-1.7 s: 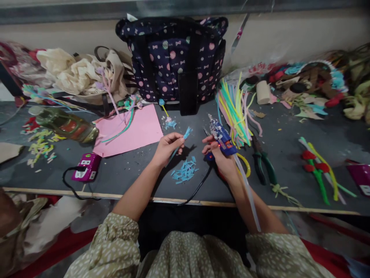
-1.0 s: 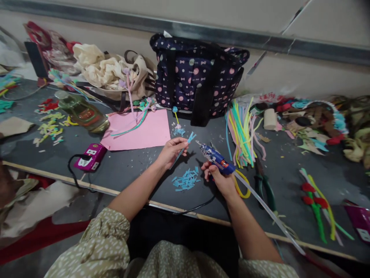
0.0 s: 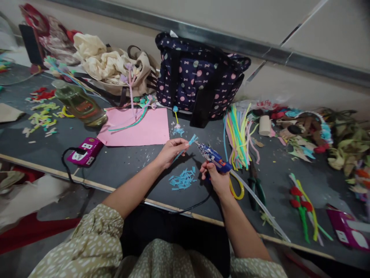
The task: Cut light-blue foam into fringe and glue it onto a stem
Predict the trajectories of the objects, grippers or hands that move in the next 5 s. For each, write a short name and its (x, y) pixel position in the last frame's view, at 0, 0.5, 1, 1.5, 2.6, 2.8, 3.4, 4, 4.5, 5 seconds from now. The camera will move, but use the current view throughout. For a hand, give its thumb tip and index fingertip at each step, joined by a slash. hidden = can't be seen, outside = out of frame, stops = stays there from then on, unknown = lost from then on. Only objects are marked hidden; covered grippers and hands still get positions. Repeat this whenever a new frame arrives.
blue hot glue gun: (214, 158) (214, 157) (214, 157) (214, 157) (214, 157) (214, 158) (212, 157) (202, 159) stops
light-blue stem with fringed tip: (185, 148) (185, 148) (185, 148) (185, 148) (185, 148) (185, 148) (183, 148) (180, 142) stops
left hand: (190, 145)/(188, 147) (190, 145)/(189, 147) (190, 146)/(189, 147) (190, 146)/(189, 147) (190, 145)/(189, 147) (191, 146)/(189, 147) (189, 144)/(187, 145) (185, 139)/(183, 140) stops
right hand: (207, 162)/(204, 166) (207, 162)/(205, 169) (207, 162)/(205, 169) (208, 162)/(206, 170) (207, 163)/(207, 174) (207, 163)/(207, 174) (206, 161)/(205, 172) (197, 168)/(200, 166) stops

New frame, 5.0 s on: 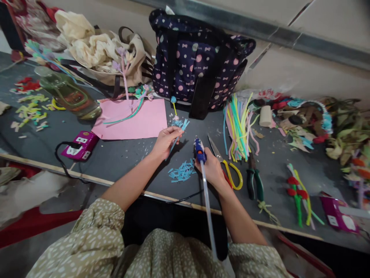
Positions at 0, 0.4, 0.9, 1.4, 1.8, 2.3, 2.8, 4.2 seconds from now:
blue hot glue gun: (199, 151) (219, 145) (221, 145) (225, 146) stops
light-blue stem with fringed tip: (178, 135) (180, 139) (184, 144) (189, 152) stops
left hand: (184, 132)/(182, 133) (186, 135)/(184, 135) (191, 142)/(188, 143) (194, 151)/(192, 152) (196, 153)/(194, 155) stops
right hand: (197, 160)/(200, 158) (205, 152)/(207, 152) (207, 150)/(208, 151) (209, 149)/(212, 150) stops

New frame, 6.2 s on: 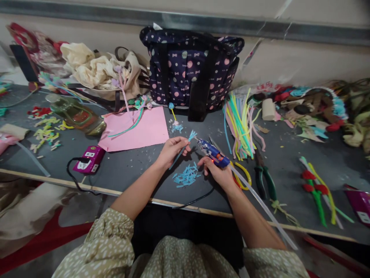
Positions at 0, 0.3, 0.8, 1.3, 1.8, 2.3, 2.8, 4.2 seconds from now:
light-blue stem with fringed tip: (183, 149) (183, 149) (184, 148) (184, 148) (184, 148) (184, 148) (184, 148) (181, 142)
right hand: (203, 157)/(202, 163) (202, 157)/(203, 163) (203, 156)/(204, 163) (203, 156)/(204, 164) (203, 156)/(204, 165) (203, 157)/(204, 165) (202, 157)/(204, 164) (203, 156)/(206, 157)

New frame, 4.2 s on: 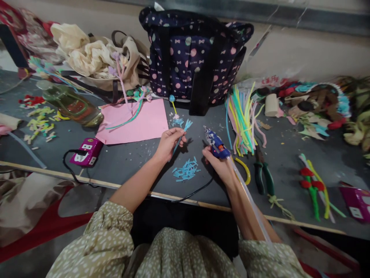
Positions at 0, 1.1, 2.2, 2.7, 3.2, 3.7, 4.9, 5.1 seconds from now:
blue hot glue gun: (217, 144) (198, 151) (223, 142) (230, 140) (227, 142) (226, 143) stops
light-blue stem with fringed tip: (182, 136) (177, 133) (182, 137) (189, 147) (191, 151) stops
left hand: (185, 132)/(185, 134) (181, 128)/(181, 131) (187, 133)/(186, 135) (194, 144)/(193, 147) (196, 149)/(195, 153) stops
right hand: (204, 151)/(207, 152) (198, 158)/(200, 157) (208, 147)/(208, 147) (212, 146)/(216, 145) (210, 148)/(213, 148) stops

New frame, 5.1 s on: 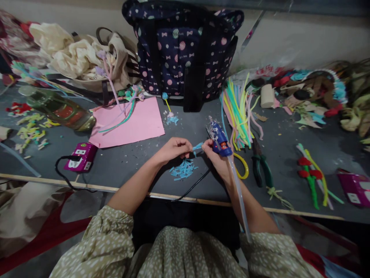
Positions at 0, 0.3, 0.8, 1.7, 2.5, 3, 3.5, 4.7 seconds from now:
blue hot glue gun: (219, 139) (229, 138) (223, 138) (218, 138) (215, 139) (207, 141) (215, 138) (209, 143)
light-blue stem with fringed tip: (187, 151) (186, 145) (179, 146) (176, 138) (167, 137) (163, 138) (165, 137) (177, 144)
left hand: (192, 149)/(192, 152) (192, 142)/(190, 147) (186, 134)/(187, 138) (178, 133)/(175, 136) (168, 123)/(167, 123) (167, 123)/(167, 124) (170, 122)/(171, 128) (181, 130)/(181, 132)
right hand: (204, 145)/(207, 145) (210, 141)/(212, 141) (208, 142)/(209, 141) (206, 143)/(202, 146) (205, 142)/(202, 144) (200, 144)/(199, 145) (205, 144)/(202, 143) (201, 149)/(201, 150)

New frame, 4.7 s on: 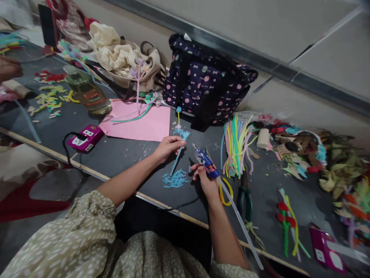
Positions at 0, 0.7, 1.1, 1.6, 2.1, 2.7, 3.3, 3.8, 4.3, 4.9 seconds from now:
light-blue stem with fringed tip: (179, 154) (179, 155) (177, 154) (176, 153) (173, 154) (172, 152) (176, 154) (177, 157) (178, 158) (181, 162)
left hand: (186, 143)/(184, 145) (186, 145)/(181, 146) (185, 142)/(186, 142) (183, 140)/(183, 141) (183, 142)/(182, 143) (185, 142)/(183, 144) (186, 144)/(184, 146) (188, 147)/(186, 149) (188, 147)/(185, 150) (189, 149)/(189, 153)

